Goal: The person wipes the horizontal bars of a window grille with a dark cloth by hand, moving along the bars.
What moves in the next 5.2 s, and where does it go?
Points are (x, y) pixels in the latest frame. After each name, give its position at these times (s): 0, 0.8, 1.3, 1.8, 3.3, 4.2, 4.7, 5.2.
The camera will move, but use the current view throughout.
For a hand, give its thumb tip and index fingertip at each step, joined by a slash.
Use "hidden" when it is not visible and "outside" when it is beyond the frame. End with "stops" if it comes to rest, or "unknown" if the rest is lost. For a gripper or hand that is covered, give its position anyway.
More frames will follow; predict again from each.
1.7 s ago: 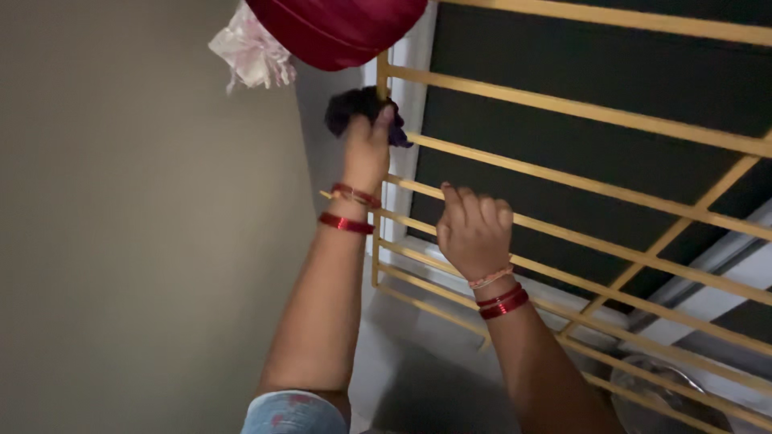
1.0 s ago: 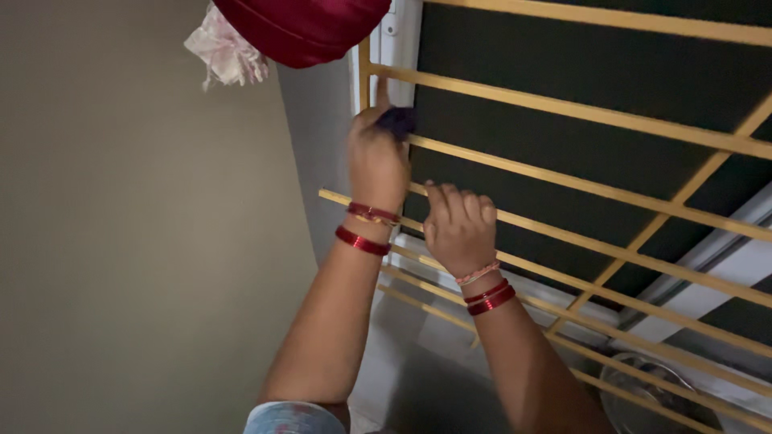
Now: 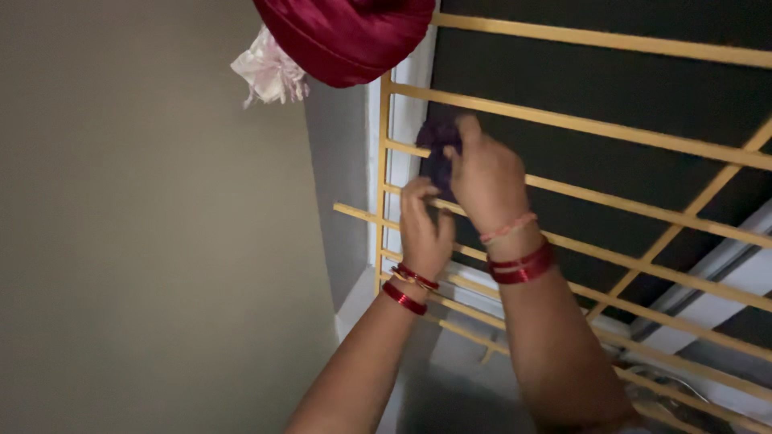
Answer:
dark purple cloth: (439, 153) (396, 156) (408, 168) (445, 176) (454, 187) (349, 161) (434, 177) (470, 183)
left hand: (440, 210)/(432, 188) (441, 208)/(440, 200) (437, 217)/(441, 208) (445, 214)/(443, 212) (460, 220)/(451, 220) (458, 232)/(455, 216) (443, 224)/(441, 221) (450, 221)/(437, 220)
right hand: (449, 151)/(460, 136) (400, 153)/(403, 136) (414, 162)/(417, 152) (453, 167)/(459, 162) (461, 180)/(469, 173) (352, 157)/(358, 153) (433, 180)/(437, 172) (473, 185)/(477, 171)

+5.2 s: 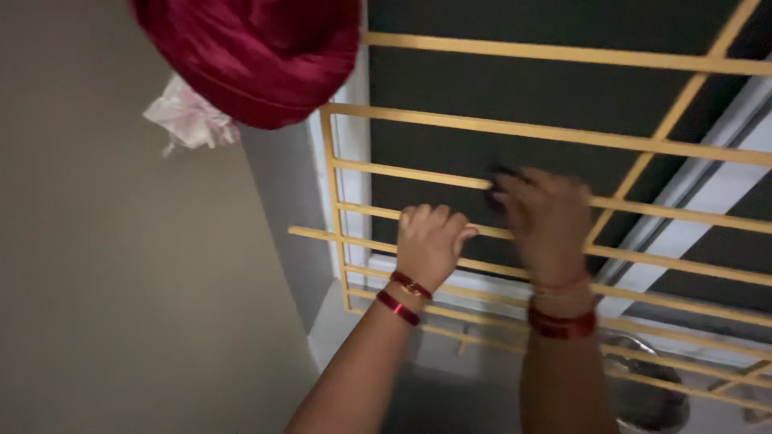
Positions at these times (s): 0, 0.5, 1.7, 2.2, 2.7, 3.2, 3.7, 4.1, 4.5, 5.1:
dark purple cloth: (498, 189) (525, 183) (473, 201) (505, 204) (527, 207) (502, 203) (515, 200) (489, 204) (543, 208) (428, 184)
left hand: (476, 228)/(461, 228) (476, 217)/(460, 221) (477, 201)/(471, 181) (512, 205)/(512, 196) (539, 217)/(535, 192) (502, 208)/(512, 182) (508, 205)/(512, 183) (489, 208)/(498, 191) (524, 210)/(538, 192) (416, 196)/(431, 170)
right hand: (502, 191)/(505, 177) (527, 190)/(524, 177) (574, 227)/(574, 217) (605, 236)/(606, 227) (606, 238)/(597, 229) (602, 237)/(597, 230) (589, 237)/(586, 225) (596, 240)/(591, 220) (603, 235)/(604, 218) (576, 233)/(570, 206)

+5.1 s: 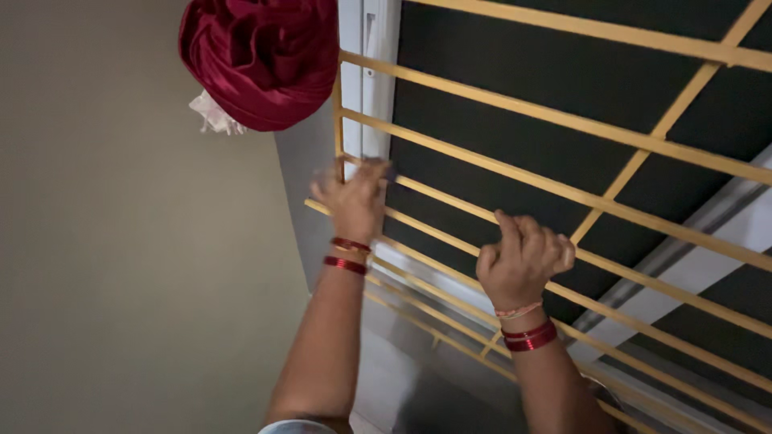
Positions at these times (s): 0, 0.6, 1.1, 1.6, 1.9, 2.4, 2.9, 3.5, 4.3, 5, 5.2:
dark purple cloth: (386, 175) (362, 161) (370, 159) (385, 178) (435, 200) (431, 203) (469, 201) (483, 206) (471, 213) (486, 215) (483, 225)
left hand: (375, 185)/(389, 163) (355, 167)/(360, 151) (363, 167)/(369, 150) (383, 171)/(384, 152) (432, 185)/(429, 176) (432, 186)/(426, 181) (475, 206)/(473, 198) (482, 216)/(480, 200) (452, 228)/(467, 187) (467, 227)/(469, 211) (462, 225)/(470, 208)
right hand: (504, 240)/(501, 214) (504, 240)/(502, 213) (505, 240)/(505, 216) (509, 240)/(506, 220) (504, 241)/(501, 225) (507, 239)/(503, 228) (504, 243)/(500, 229) (509, 241)/(507, 222) (481, 229)/(486, 211) (494, 192)/(515, 198) (491, 212)/(506, 214)

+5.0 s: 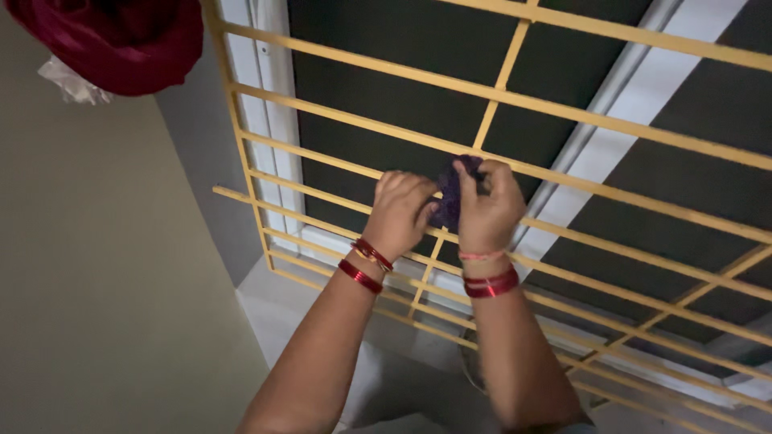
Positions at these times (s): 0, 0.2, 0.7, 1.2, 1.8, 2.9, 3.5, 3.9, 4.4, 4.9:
dark purple cloth: (454, 189) (451, 200) (462, 195) (468, 180) (463, 196) (512, 217) (505, 223) (508, 225) (512, 228) (505, 223)
right hand: (460, 166)/(481, 170) (458, 186)/(473, 187) (465, 175)/(484, 182) (470, 164)/(490, 181) (459, 203)/(455, 189) (509, 220)/(500, 201) (498, 223)/(493, 200) (501, 220)/(499, 201) (508, 231)/(503, 210) (503, 217)/(500, 209)

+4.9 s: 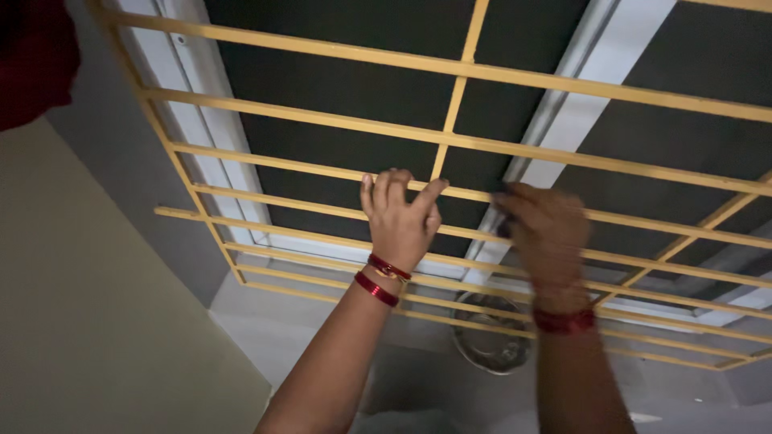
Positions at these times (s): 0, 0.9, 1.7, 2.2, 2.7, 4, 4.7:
dark purple cloth: (503, 210) (449, 198) (534, 205) (536, 214) (493, 212) (489, 206) (470, 199)
left hand: (429, 204)/(441, 180) (426, 207)/(434, 181) (420, 203)/(434, 183) (413, 201)/(428, 181) (417, 200)/(428, 176) (419, 198)/(433, 181) (442, 206)/(454, 181)
right hand: (500, 203)/(496, 196) (467, 208)/(457, 192) (547, 214)/(537, 195) (546, 210)/(532, 199) (502, 210)/(489, 196) (492, 199)/(484, 185) (480, 201)/(476, 191)

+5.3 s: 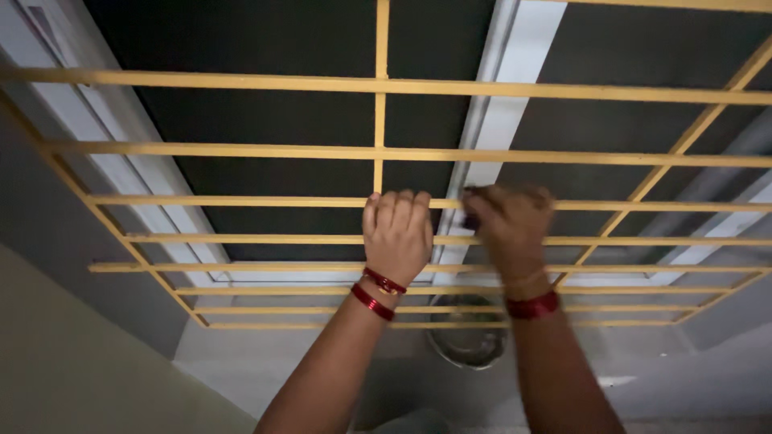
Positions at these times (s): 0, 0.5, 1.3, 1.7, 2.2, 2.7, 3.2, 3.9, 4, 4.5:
dark purple cloth: (470, 209) (455, 198) (506, 200) (540, 205) (543, 207) (540, 207) (559, 205) (579, 211) (592, 208) (586, 205)
left hand: (421, 213)/(423, 195) (415, 218)/(416, 193) (417, 218)/(418, 195) (418, 222)/(420, 194) (433, 225)/(433, 196) (429, 221)/(428, 195) (429, 227)/(430, 197) (563, 229)/(563, 185) (574, 216)/(575, 193) (571, 212)/(577, 178)
right hand: (475, 204)/(468, 199) (460, 205)/(457, 196) (492, 196)/(495, 191) (521, 199)/(527, 195) (524, 199)/(528, 199) (522, 203)/(526, 199) (551, 197)/(553, 193) (578, 238)/(601, 213) (592, 241)/(619, 212) (576, 232)/(595, 202)

